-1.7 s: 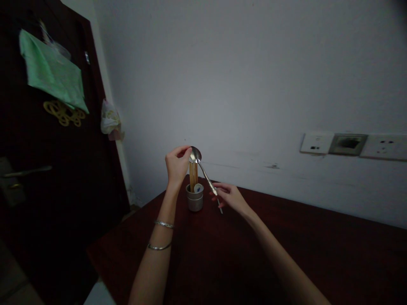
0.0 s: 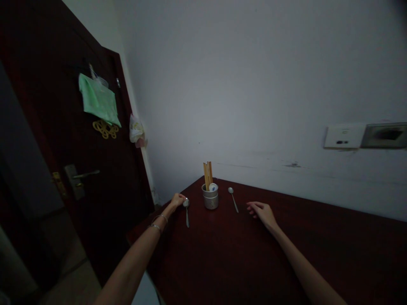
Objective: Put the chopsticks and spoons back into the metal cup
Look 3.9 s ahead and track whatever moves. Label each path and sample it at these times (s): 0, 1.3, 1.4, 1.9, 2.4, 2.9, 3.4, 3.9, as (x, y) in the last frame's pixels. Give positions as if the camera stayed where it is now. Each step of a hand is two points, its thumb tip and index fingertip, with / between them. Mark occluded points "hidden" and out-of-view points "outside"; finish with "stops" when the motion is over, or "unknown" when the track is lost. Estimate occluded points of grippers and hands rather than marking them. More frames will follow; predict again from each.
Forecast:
white ceramic spoon: (213, 188) (214, 188) (215, 188) (214, 187) (210, 171) (211, 190) (239, 187) (237, 182)
right hand: (251, 205)/(248, 205) (250, 206)/(246, 206) (249, 206)/(246, 206) (249, 206)/(246, 206) (250, 205)/(247, 202) (220, 197)/(217, 202) (246, 194)/(245, 197) (243, 187)/(242, 187)

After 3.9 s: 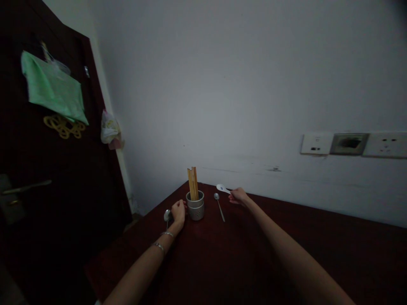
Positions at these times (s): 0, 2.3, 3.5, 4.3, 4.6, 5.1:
white ceramic spoon: (223, 189) (206, 195) stops
wooden chopstick: hidden hidden (210, 187) (143, 255) (136, 262) (142, 259)
wooden chopstick: hidden hidden (197, 174) (203, 250) (195, 264) (193, 271)
right hand: (229, 194)/(228, 194) (238, 200)/(234, 199) (231, 198)/(226, 195) (206, 257)/(205, 261) (205, 271)/(200, 269) (203, 278)/(197, 272)

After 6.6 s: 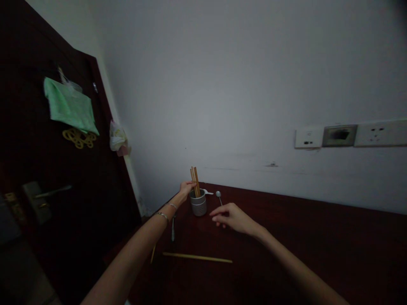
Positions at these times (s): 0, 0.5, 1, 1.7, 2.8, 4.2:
wooden chopstick: hidden (192, 167) (224, 196) (222, 232) (219, 225) (219, 225)
wooden chopstick: hidden (194, 167) (225, 195) (241, 202) (239, 206) (238, 205)
wooden chopstick: hidden hidden (195, 180) (195, 180) (196, 187) (187, 163)
wooden chopstick: hidden hidden (196, 180) (196, 180) (198, 187) (188, 163)
left hand: (197, 184)/(197, 185) (194, 158)/(193, 157) (222, 182)/(222, 184) (221, 218)/(219, 212) (202, 175)/(199, 172) (187, 155)/(187, 156)
right hand: (214, 219)/(210, 218) (221, 200)/(216, 198) (226, 196)/(223, 195) (240, 201)/(241, 204) (235, 202)/(235, 203) (238, 195)/(235, 193)

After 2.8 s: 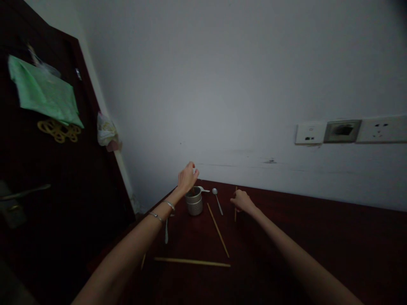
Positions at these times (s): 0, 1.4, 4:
wooden chopstick: (192, 186) (181, 160) (181, 201)
wooden chopstick: (193, 186) (183, 160) (192, 225)
left hand: (198, 172)/(195, 169) (182, 150)/(182, 152) (191, 178)/(188, 183)
right hand: (233, 201)/(232, 201) (237, 194)/(233, 191) (198, 239)/(201, 238)

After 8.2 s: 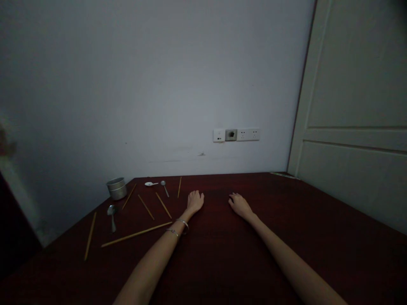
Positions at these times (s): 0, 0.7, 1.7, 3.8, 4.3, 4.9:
wooden chopstick: (90, 236) (90, 236) (90, 236) (89, 242) (86, 238) (153, 178)
wooden chopstick: (137, 234) (137, 234) (137, 234) (129, 239) (132, 233) (188, 187)
left hand: (202, 194)/(199, 194) (204, 197)/(201, 194) (203, 198)/(201, 195) (100, 218)/(96, 221) (102, 214)/(96, 217) (152, 166)/(153, 168)
right hand: (230, 199)/(229, 196) (232, 200)/(230, 197) (232, 201)/(230, 197) (131, 240)/(129, 240) (135, 233)/(131, 237) (186, 176)/(185, 176)

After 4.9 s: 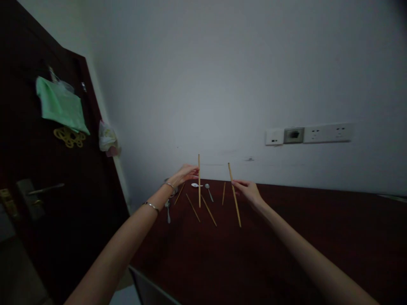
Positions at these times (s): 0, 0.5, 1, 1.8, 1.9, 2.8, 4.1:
wooden chopstick: (200, 180) (260, 199) (265, 209) (265, 216) (264, 215) (259, 219) (252, 236)
wooden chopstick: (235, 195) (260, 204) (265, 215) (267, 224) (267, 223) (262, 224) (255, 241)
left hand: (199, 169)/(200, 171) (259, 184)/(259, 186) (263, 193)/(262, 194) (265, 199)/(264, 201) (265, 199)/(263, 200) (257, 203)/(254, 203) (253, 222)/(250, 218)
right hand: (232, 183)/(231, 182) (261, 188)/(259, 189) (264, 197)/(262, 198) (264, 203)/(263, 205) (263, 203)/(262, 205) (256, 213)/(259, 214) (252, 231)/(251, 224)

